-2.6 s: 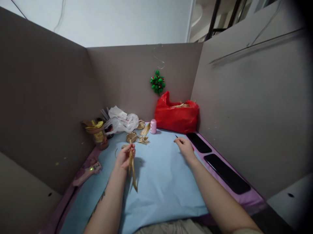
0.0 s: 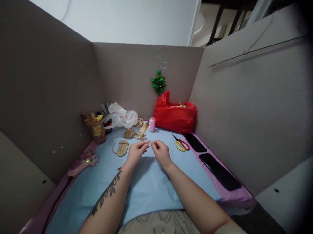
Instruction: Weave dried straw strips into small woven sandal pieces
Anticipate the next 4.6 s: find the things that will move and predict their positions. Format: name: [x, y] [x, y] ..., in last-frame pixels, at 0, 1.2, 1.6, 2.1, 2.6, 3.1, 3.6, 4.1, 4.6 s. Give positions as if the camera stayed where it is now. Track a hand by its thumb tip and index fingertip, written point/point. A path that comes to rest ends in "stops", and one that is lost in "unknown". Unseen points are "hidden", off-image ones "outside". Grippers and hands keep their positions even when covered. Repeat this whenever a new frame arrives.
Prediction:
bundle of dried straw strips: [134, 158] [127, 161] [132, 161] [132, 161] [123, 161] [133, 163] [136, 163] [132, 172] [134, 165]
left hand: [149, 145]/[150, 144] [150, 151]/[150, 156] [144, 143]/[144, 146] [144, 144]/[144, 147] [152, 157]/[150, 160] [147, 147]/[145, 150] [147, 147]/[146, 150] [152, 157]/[152, 158] [148, 149]/[147, 151]
right hand: [153, 144]/[151, 146] [151, 147]/[151, 149] [148, 151]/[148, 154] [148, 148]/[147, 150] [151, 144]/[153, 147] [148, 148]/[148, 150] [151, 145]/[152, 148] [153, 144]/[155, 147] [148, 150]/[148, 153]

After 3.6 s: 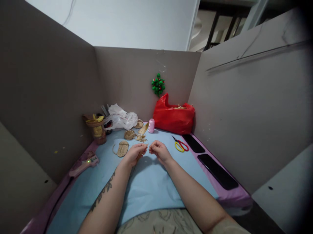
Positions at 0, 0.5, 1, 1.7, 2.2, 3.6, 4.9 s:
bundle of dried straw strips: [136, 162] [132, 171] [134, 165] [138, 162] [136, 163] [138, 164] [139, 163]
left hand: [147, 147]/[146, 150] [152, 157]/[152, 158] [148, 149]/[147, 151] [150, 151]/[148, 153] [148, 150]/[147, 151] [150, 151]/[147, 153] [152, 156]/[149, 159]
right hand: [151, 145]/[152, 148] [153, 145]/[155, 148] [148, 150]/[148, 153] [153, 145]/[155, 149] [147, 154]/[147, 156] [151, 146]/[151, 149] [155, 145]/[154, 149]

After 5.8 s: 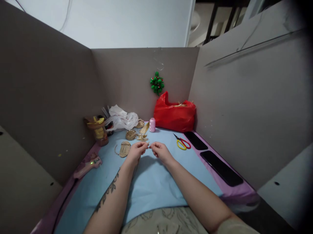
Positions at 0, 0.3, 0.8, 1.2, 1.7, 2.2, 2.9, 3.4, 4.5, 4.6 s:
bundle of dried straw strips: [136, 166] [136, 167] [135, 165] [135, 166] [123, 164] [135, 168] stops
left hand: [149, 144]/[148, 147] [149, 146]/[148, 149] [149, 149]/[148, 152] [147, 147]/[145, 149] [152, 158]/[151, 161] [146, 148]/[144, 152] [146, 147]/[144, 149] [144, 146]/[142, 147] [147, 148]/[144, 150] [148, 149]/[145, 151]
right hand: [150, 146]/[151, 148] [154, 145]/[155, 147] [150, 148]/[149, 151] [150, 146]/[151, 150] [152, 146]/[153, 149] [149, 151]/[147, 153] [152, 146]/[152, 145] [154, 143]/[153, 148] [167, 135]/[168, 132] [154, 145]/[152, 139]

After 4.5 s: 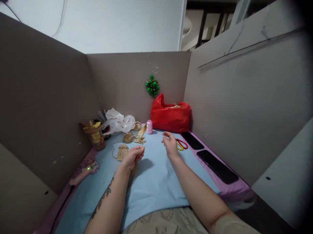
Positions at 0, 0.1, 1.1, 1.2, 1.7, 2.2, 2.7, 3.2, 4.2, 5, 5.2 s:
red and yellow scissors: [180, 144] [180, 144] [180, 144] [180, 144] [180, 144] [180, 144] [180, 144] [180, 144] [177, 139] [160, 161] [156, 163]
left hand: [145, 151]/[142, 153] [145, 152]/[143, 154] [148, 156]/[147, 157] [148, 154]/[146, 156] [145, 151]/[142, 152] [144, 150]/[142, 152] [143, 150]/[141, 152] [142, 148]/[140, 151] [141, 148]/[139, 151] stops
right hand: [164, 137]/[165, 134] [151, 147]/[149, 141] [151, 148]/[150, 150] [152, 147]/[151, 149] [149, 149]/[150, 152] [154, 144]/[154, 147] [152, 144]/[149, 144] [152, 149]/[151, 151] [176, 140]/[177, 142] [158, 167]/[160, 156] [154, 170]/[157, 158]

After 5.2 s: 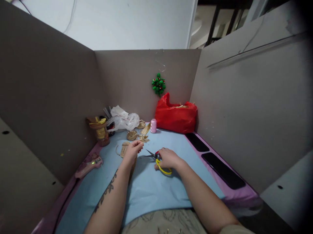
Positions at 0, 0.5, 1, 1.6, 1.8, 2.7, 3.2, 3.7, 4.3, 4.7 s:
bundle of dried straw strips: [134, 166] [135, 166] [135, 163] [134, 161] [133, 160] [137, 159] [147, 145] [141, 144] [142, 139] [145, 137]
red and yellow scissors: [159, 162] [157, 160] [159, 155] [181, 145] stops
left hand: [144, 144]/[142, 147] [146, 145]/[144, 148] [143, 143]/[141, 146] [139, 141]/[137, 144] [139, 141]/[137, 144] [149, 148]/[149, 151] [127, 139]/[125, 135] [156, 155]/[159, 156] [155, 149]/[155, 147] [152, 149]/[154, 149]
right hand: [156, 169]/[160, 157] [152, 165]/[158, 158] [155, 155]/[161, 155] [159, 154]/[157, 158] [163, 144]/[161, 144] [149, 148]/[148, 147] [164, 139]/[163, 142] [159, 141]/[160, 147] [156, 141]/[157, 146] unknown

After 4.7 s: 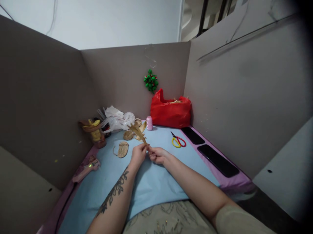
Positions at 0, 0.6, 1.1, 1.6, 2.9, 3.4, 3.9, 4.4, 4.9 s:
bundle of dried straw strips: [140, 135] [148, 135] [146, 143] [142, 148] stops
left hand: [148, 147]/[150, 146] [147, 144]/[145, 144] [147, 155]/[145, 154] [141, 161]/[142, 156] [139, 159]/[140, 159] stops

